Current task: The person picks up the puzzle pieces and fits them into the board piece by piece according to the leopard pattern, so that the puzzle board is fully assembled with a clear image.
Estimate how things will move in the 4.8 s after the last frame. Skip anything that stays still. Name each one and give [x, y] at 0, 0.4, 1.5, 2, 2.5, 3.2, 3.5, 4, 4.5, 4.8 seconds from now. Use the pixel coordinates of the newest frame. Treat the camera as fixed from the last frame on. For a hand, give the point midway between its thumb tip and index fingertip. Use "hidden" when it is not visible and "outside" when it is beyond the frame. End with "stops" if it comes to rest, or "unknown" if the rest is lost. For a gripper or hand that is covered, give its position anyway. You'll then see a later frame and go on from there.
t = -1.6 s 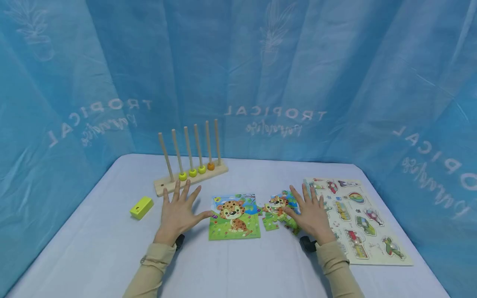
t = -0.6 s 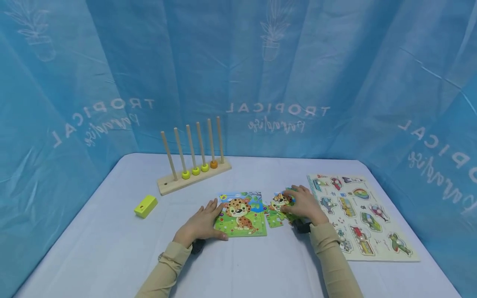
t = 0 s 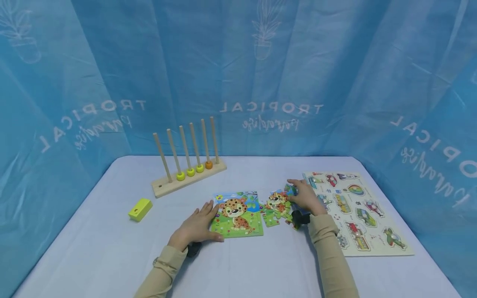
blue leafy corner puzzle piece: [291, 190] [292, 186] [252, 196] stops
blue and green edge puzzle piece: hidden hidden hidden hidden [294, 203] [254, 207] [251, 206] [253, 207] [253, 211] [253, 211]
right hand: [282, 188] [281, 184] [245, 194] [276, 190] [282, 201] [248, 201] [240, 209] [242, 207] [264, 192] [275, 193]

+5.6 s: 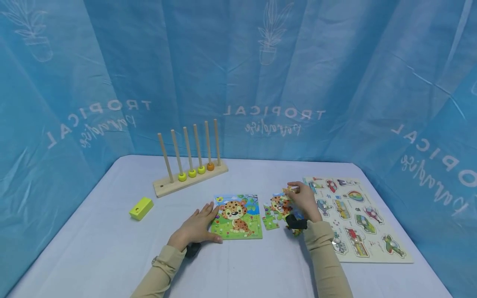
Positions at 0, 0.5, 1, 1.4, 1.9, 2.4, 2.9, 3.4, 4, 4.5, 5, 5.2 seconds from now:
leopard cheek center puzzle piece: [288, 192] [237, 209] [238, 211] [239, 212] stops
leopard forehead puzzle piece: [279, 199] [279, 199] [279, 199] [279, 199] [279, 199] [279, 199] [279, 199] [275, 189] [236, 202] stops
right hand: [279, 188] [233, 204] [232, 210] [232, 212] [234, 213] [244, 203] [277, 196] [271, 187] [231, 198] [231, 199] [237, 197] [253, 190]

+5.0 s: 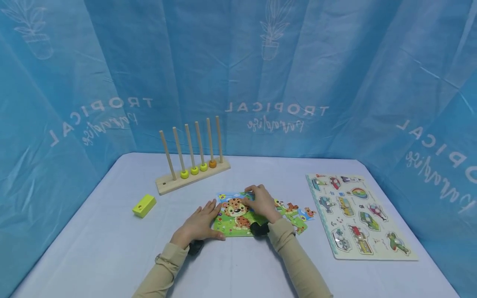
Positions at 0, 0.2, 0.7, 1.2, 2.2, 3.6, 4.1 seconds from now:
green and cream edge puzzle piece: [279, 204] [279, 204] [279, 204] [274, 192] [226, 210] stops
green grass corner puzzle piece: [273, 219] [273, 219] [273, 219] [273, 219] [273, 219] [273, 219] [276, 205]
right hand: [239, 195] [256, 187] [271, 196] [269, 189] [222, 208] [267, 211] [266, 202]

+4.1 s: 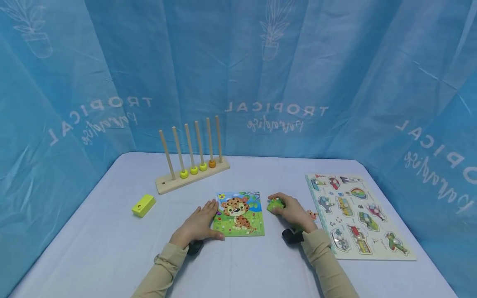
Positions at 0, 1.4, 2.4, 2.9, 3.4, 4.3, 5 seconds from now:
green grass corner puzzle piece: [275, 204] [224, 224] [223, 229] stops
leopard paws puzzle piece: [291, 211] [291, 211] [291, 212] [284, 204] [247, 216] [241, 224] [239, 229]
right hand: [265, 202] [219, 213] [287, 211] [283, 201] [247, 210] [240, 217] [301, 214]

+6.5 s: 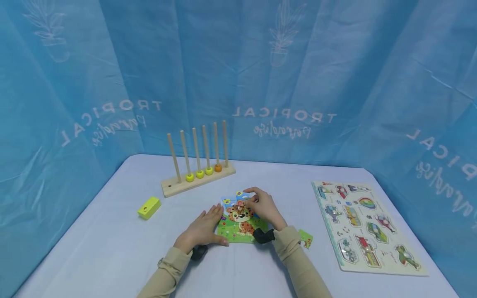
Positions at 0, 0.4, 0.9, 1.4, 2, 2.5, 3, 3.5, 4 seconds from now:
sky and ear corner puzzle piece: [244, 198] [232, 202] stops
grass and tail corner puzzle piece: [305, 238] [305, 238] [305, 238] [305, 238] [305, 238] [305, 238] [295, 225] [280, 222] [259, 228]
right hand: [240, 196] [228, 201] [227, 202] [226, 204] [267, 194] [295, 227] [287, 221] [273, 218] [255, 225]

